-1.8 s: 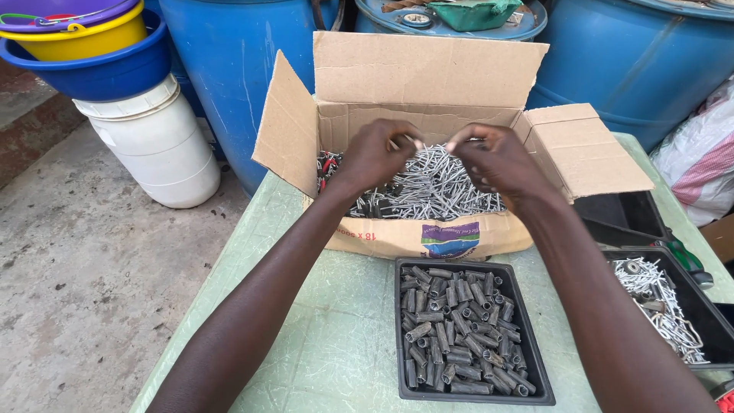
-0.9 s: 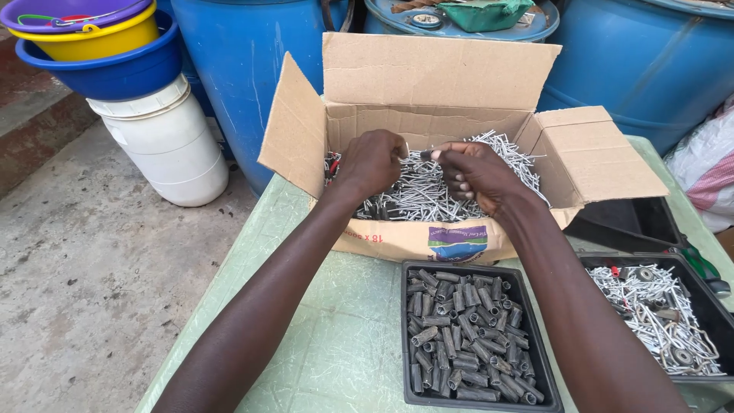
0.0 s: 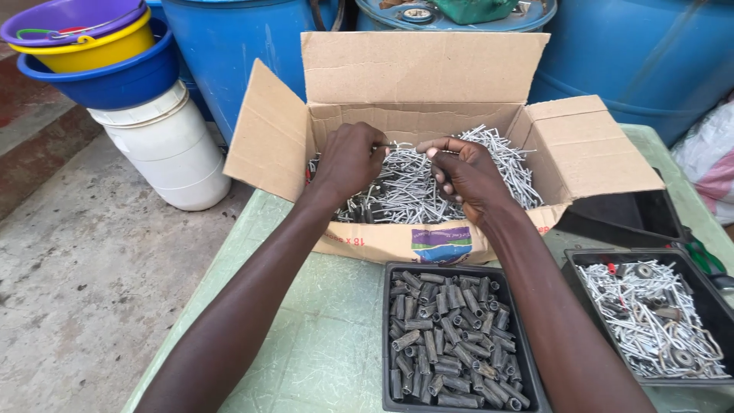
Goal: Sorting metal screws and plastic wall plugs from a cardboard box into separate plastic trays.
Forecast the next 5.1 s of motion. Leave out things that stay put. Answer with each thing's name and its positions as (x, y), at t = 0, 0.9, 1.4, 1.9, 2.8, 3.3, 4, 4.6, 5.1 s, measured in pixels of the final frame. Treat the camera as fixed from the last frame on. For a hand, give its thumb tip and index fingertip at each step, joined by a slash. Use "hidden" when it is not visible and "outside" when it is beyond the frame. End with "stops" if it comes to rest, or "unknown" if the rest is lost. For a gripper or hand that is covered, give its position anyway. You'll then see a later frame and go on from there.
left hand: (382, 151)/(388, 154) (407, 154)/(421, 145) (398, 141)/(412, 140) (412, 154)/(427, 117) (390, 169)/(396, 169) (402, 137)/(406, 123) (409, 145)/(413, 131) (411, 145)/(414, 140) (407, 132)/(407, 122)
right hand: (429, 155)/(420, 150) (447, 136)/(441, 135) (430, 149)/(429, 144) (416, 146)/(415, 152) (435, 144)/(428, 152) (417, 155)/(412, 155) (411, 159)/(407, 174) (411, 164)/(403, 183) (408, 165)/(403, 171)

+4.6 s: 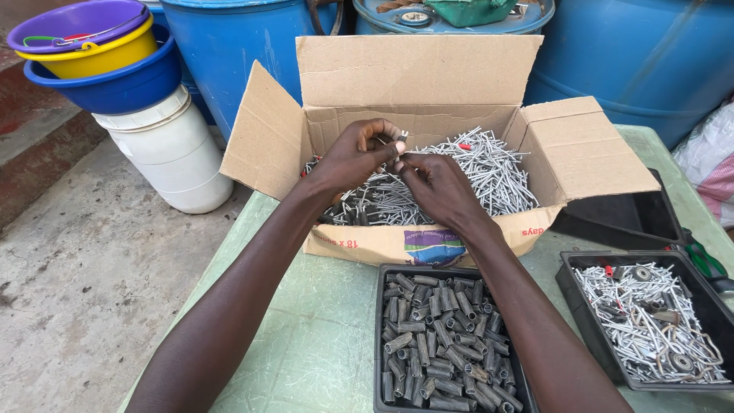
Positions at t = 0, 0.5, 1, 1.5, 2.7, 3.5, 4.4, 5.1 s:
black wall plug: (400, 140) (393, 137) (385, 131) (407, 146) (408, 146) hidden hidden hidden
silver metal screw: hidden (398, 154) (443, 129) hidden hidden hidden hidden hidden
left hand: (403, 147)/(407, 142) (398, 134)/(399, 124) (382, 122)/(382, 109) (410, 156)/(412, 136) (406, 152)/(413, 138) (401, 151)/(402, 155) (390, 174)/(400, 168) (377, 188)/(378, 188)
right hand: (403, 166)/(396, 185) (400, 166)/(395, 173) (438, 149)/(430, 156) (420, 146)/(412, 146) (424, 150)/(415, 156) (426, 145)/(425, 144) (396, 178)/(394, 164) (425, 150)/(422, 166)

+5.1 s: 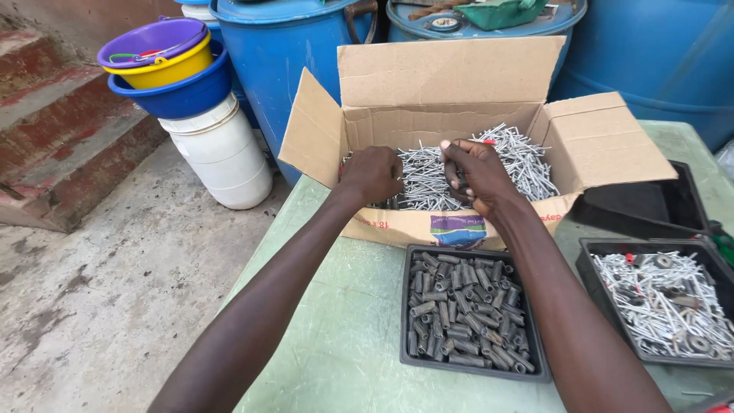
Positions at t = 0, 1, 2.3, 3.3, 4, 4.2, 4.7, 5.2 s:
handful of black wall plugs: (459, 180) hidden hidden (560, 200) (516, 266) (504, 268) hidden hidden
left hand: (400, 182)/(401, 182) (449, 177)/(450, 169) (440, 176)/(442, 170) (478, 290)/(484, 278) (445, 288)/(456, 290) (450, 292)/(462, 284) (448, 310)/(465, 302) (454, 328)/(461, 308)
right hand: (442, 146)/(440, 160) (464, 186)/(460, 183) (474, 178)/(463, 174) (535, 160)/(524, 179) (501, 280)/(495, 267) (492, 277)/(478, 266) (490, 305)/(477, 293) (518, 333)/(470, 296)

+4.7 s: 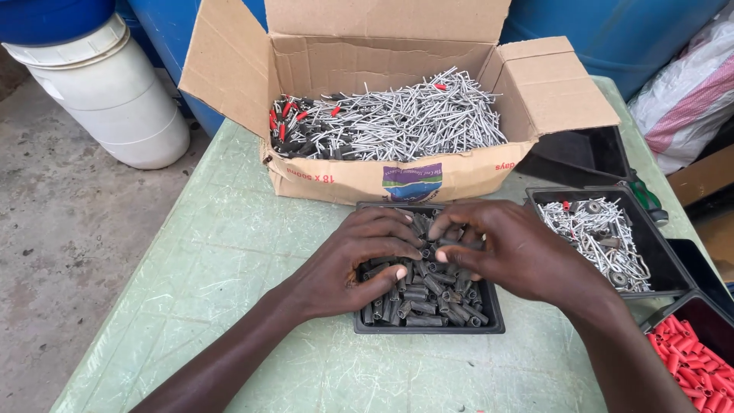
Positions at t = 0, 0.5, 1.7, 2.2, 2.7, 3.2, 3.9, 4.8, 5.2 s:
small bunch of black wall plugs: hidden hidden hidden hidden hidden hidden hidden (424, 126) (443, 102)
left hand: (407, 267)/(424, 257) (413, 286)/(420, 264) (390, 238)/(400, 229) (383, 235)/(398, 227) (382, 236)/(397, 228) (383, 237)/(398, 232) (364, 210)/(382, 199) (379, 123)/(385, 107) (364, 111)/(369, 87)
right hand: (448, 258)/(434, 246) (475, 284)/(428, 250) (357, 144)/(347, 138) (352, 142)/(348, 144) (368, 120)/(369, 105) (335, 143)/(353, 150) (356, 140)/(360, 129) (402, 106)/(399, 92) (447, 68)/(438, 74)

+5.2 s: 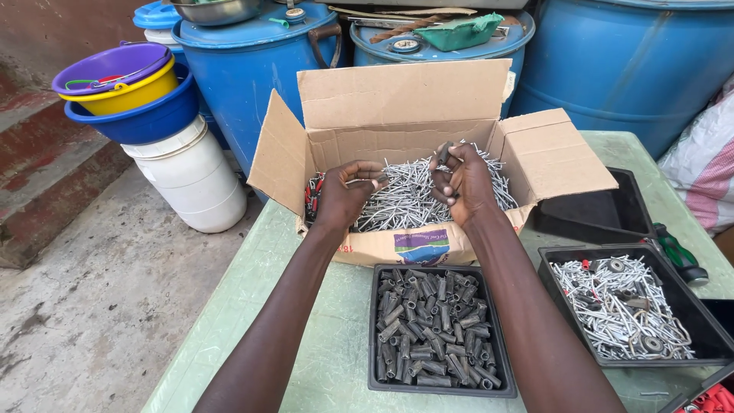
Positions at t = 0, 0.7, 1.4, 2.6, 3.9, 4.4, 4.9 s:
small bunch of black wall plugs: (445, 174) (447, 180) (439, 185) (425, 193) (439, 179) (442, 182) (442, 186)
black wall plug: hidden hidden hidden hidden (405, 132) (433, 156) hidden
left hand: (379, 185)/(383, 165) (344, 172)/(353, 157) (351, 188)/(354, 187) (340, 195)/(345, 190) (403, 134)/(403, 125) (438, 163)/(440, 145) (381, 152)/(382, 124)
right hand: (445, 148)/(438, 152) (444, 143)/(434, 157) (431, 153)/(422, 168) (410, 178)/(407, 186) (439, 156)/(428, 161) (445, 139)/(430, 166) (435, 153)/(431, 165)

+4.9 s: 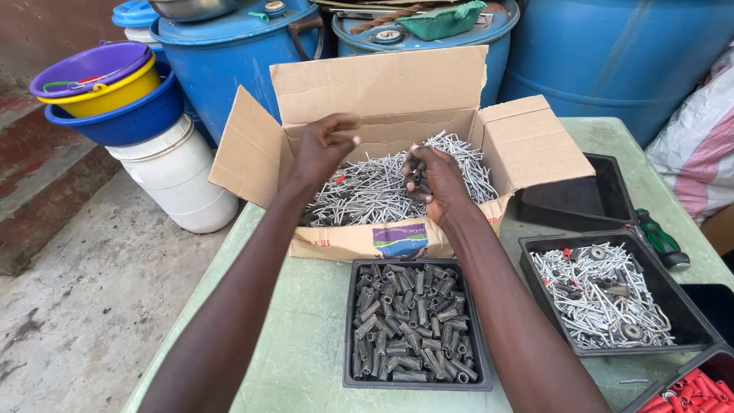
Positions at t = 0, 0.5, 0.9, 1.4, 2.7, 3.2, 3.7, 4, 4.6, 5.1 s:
silver metal screw: hidden hidden hidden hidden (381, 197) (387, 151) hidden hidden hidden hidden
black wall plug: hidden hidden hidden hidden (394, 181) (382, 162) (371, 152) (382, 157) hidden hidden
left hand: (358, 145)/(358, 116) (317, 167)/(327, 165) (319, 180)/(328, 174) (317, 179)/(324, 179) (391, 185)/(400, 181) (381, 169)/(387, 161) (373, 160)/(374, 151) (386, 168)/(384, 149) (338, 186)/(345, 178) (342, 193)/(346, 191)
right hand: (411, 144)/(408, 157) (403, 150)/(397, 162) (403, 151)/(396, 161) (401, 152)/(394, 162) (415, 142)/(410, 144) (397, 149)/(394, 153) (417, 140)/(414, 135) (385, 157)/(383, 165) (411, 143)/(400, 159) (410, 144)/(399, 159)

